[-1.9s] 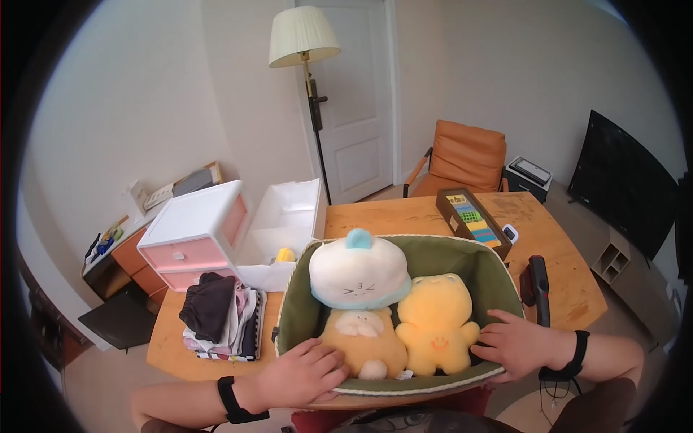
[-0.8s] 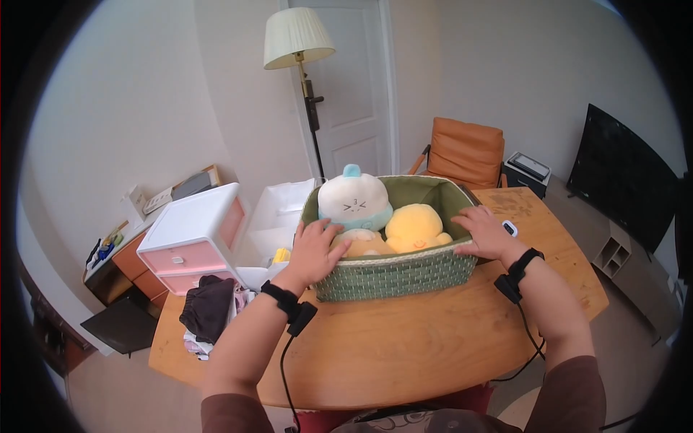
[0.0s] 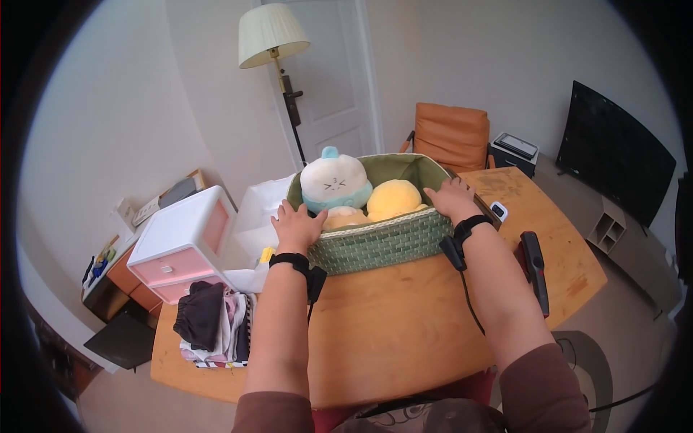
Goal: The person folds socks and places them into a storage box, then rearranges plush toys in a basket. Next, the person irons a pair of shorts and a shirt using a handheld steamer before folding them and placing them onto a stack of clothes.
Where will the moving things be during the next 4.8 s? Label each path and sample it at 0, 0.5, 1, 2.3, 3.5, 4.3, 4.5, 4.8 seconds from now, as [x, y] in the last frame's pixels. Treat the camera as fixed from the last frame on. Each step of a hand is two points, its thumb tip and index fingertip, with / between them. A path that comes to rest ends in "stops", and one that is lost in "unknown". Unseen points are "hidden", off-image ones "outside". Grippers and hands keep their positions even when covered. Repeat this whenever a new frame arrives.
black shorts: [199, 314] [199, 314] [199, 314] [199, 314] [199, 314] [188, 318] [156, 316] [142, 333]
left hand: [324, 212]/[301, 207] [322, 212]/[303, 210] [334, 194]/[321, 188] [359, 208]/[349, 217] [213, 303]/[185, 295] [181, 314]/[172, 322] [163, 302]/[153, 308] [229, 310]/[191, 315]
right hand: [427, 192]/[448, 180] [391, 193]/[407, 197] [392, 204]/[408, 208] [394, 209]/[410, 211] [405, 281]/[404, 280] [400, 284]/[400, 283] [398, 285]/[398, 285] [395, 289]/[392, 288]

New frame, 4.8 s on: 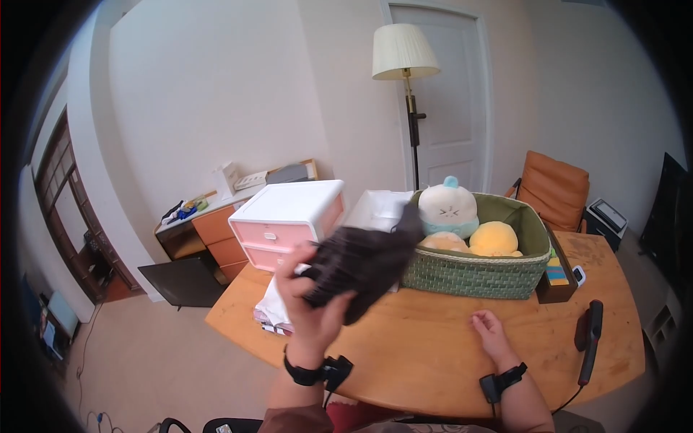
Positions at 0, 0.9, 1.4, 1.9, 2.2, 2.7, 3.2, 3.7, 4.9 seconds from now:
black shorts: [363, 263] [458, 348] [461, 344] [467, 339] [469, 341] [465, 332] [466, 345] [457, 344] [451, 348]
left hand: [352, 285]/[318, 277] [433, 320]/[435, 308] [419, 312]/[415, 297] [421, 318]/[438, 308] [437, 341]/[458, 350] [395, 283]/[424, 291] [416, 327]/[419, 308] [410, 317]/[408, 292] [396, 355]/[428, 335]
right hand: [474, 319]/[471, 317] [498, 317]/[495, 306] [504, 317]/[515, 307] [457, 339]/[463, 311] [465, 321]/[454, 315] [505, 325]/[487, 304] [518, 326]/[524, 309] [512, 328]/[517, 307] [575, 369]/[556, 371]

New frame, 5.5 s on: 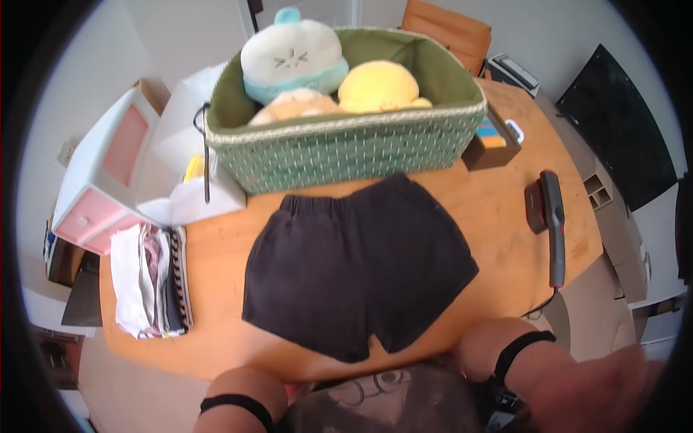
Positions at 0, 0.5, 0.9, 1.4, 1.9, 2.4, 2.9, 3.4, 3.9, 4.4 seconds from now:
gray and red handheld steamer: [549, 208] [549, 208] [549, 208] [549, 208] [549, 208] [549, 202] [428, 251] [410, 255] [449, 243] [550, 178]

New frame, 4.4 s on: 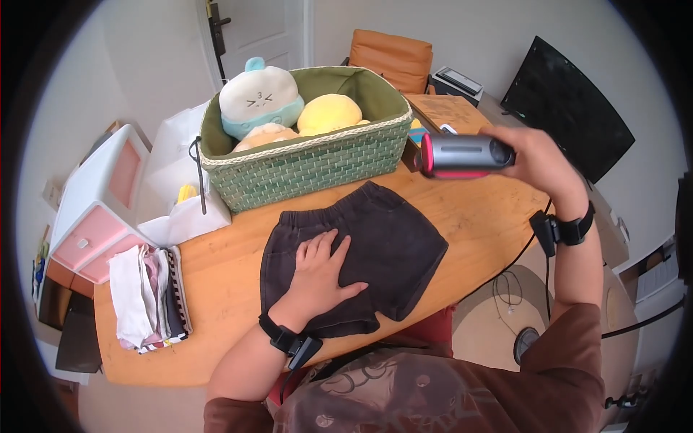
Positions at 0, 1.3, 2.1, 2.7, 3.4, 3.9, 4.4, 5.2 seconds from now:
gray and red handheld steamer: [463, 155] [354, 219] [360, 239] [365, 249] [363, 254] [363, 245] [362, 244] [366, 251]
left hand: [360, 286]/[345, 238] [326, 268]/[312, 230] [319, 273]/[314, 242] unknown
right hand: [493, 167]/[482, 133] [324, 250]/[337, 212] [341, 256]/[358, 226] [350, 263]/[364, 231] [345, 261]/[367, 238] [341, 249]/[370, 227] [341, 252]/[365, 228] [346, 263]/[366, 236]

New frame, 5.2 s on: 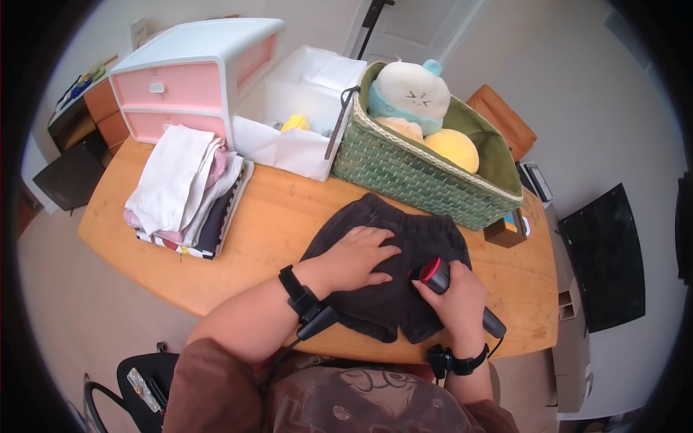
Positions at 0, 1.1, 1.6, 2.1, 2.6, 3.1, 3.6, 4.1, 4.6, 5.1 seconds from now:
gray and red handheld steamer: [450, 287] [459, 294] [464, 289] [464, 292] [459, 294] [456, 285] [453, 281] [457, 282] [459, 292] [458, 292]
right hand: [418, 285]/[447, 273] [423, 287]/[451, 281] [433, 275]/[460, 273] [429, 291]/[454, 278] [424, 289]/[450, 278] [422, 277]/[448, 268] [419, 273]/[445, 264] [424, 273]/[448, 264] [424, 284]/[449, 275] [423, 284]/[448, 276]

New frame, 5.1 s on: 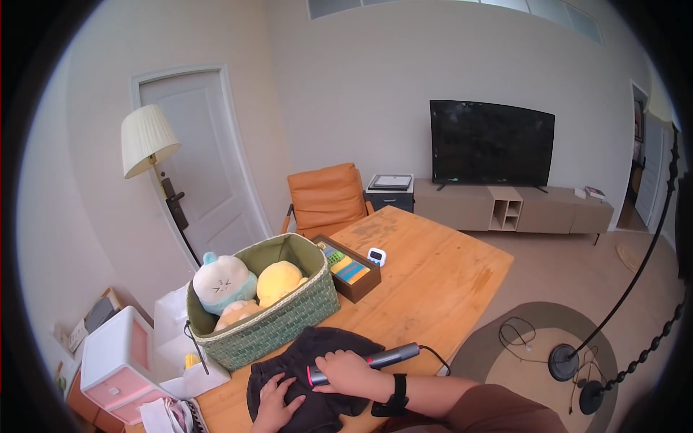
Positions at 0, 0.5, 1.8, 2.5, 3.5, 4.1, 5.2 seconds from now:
gray and red handheld steamer: [346, 367] [347, 368] [344, 364] [344, 367] hidden [327, 357] [318, 350]

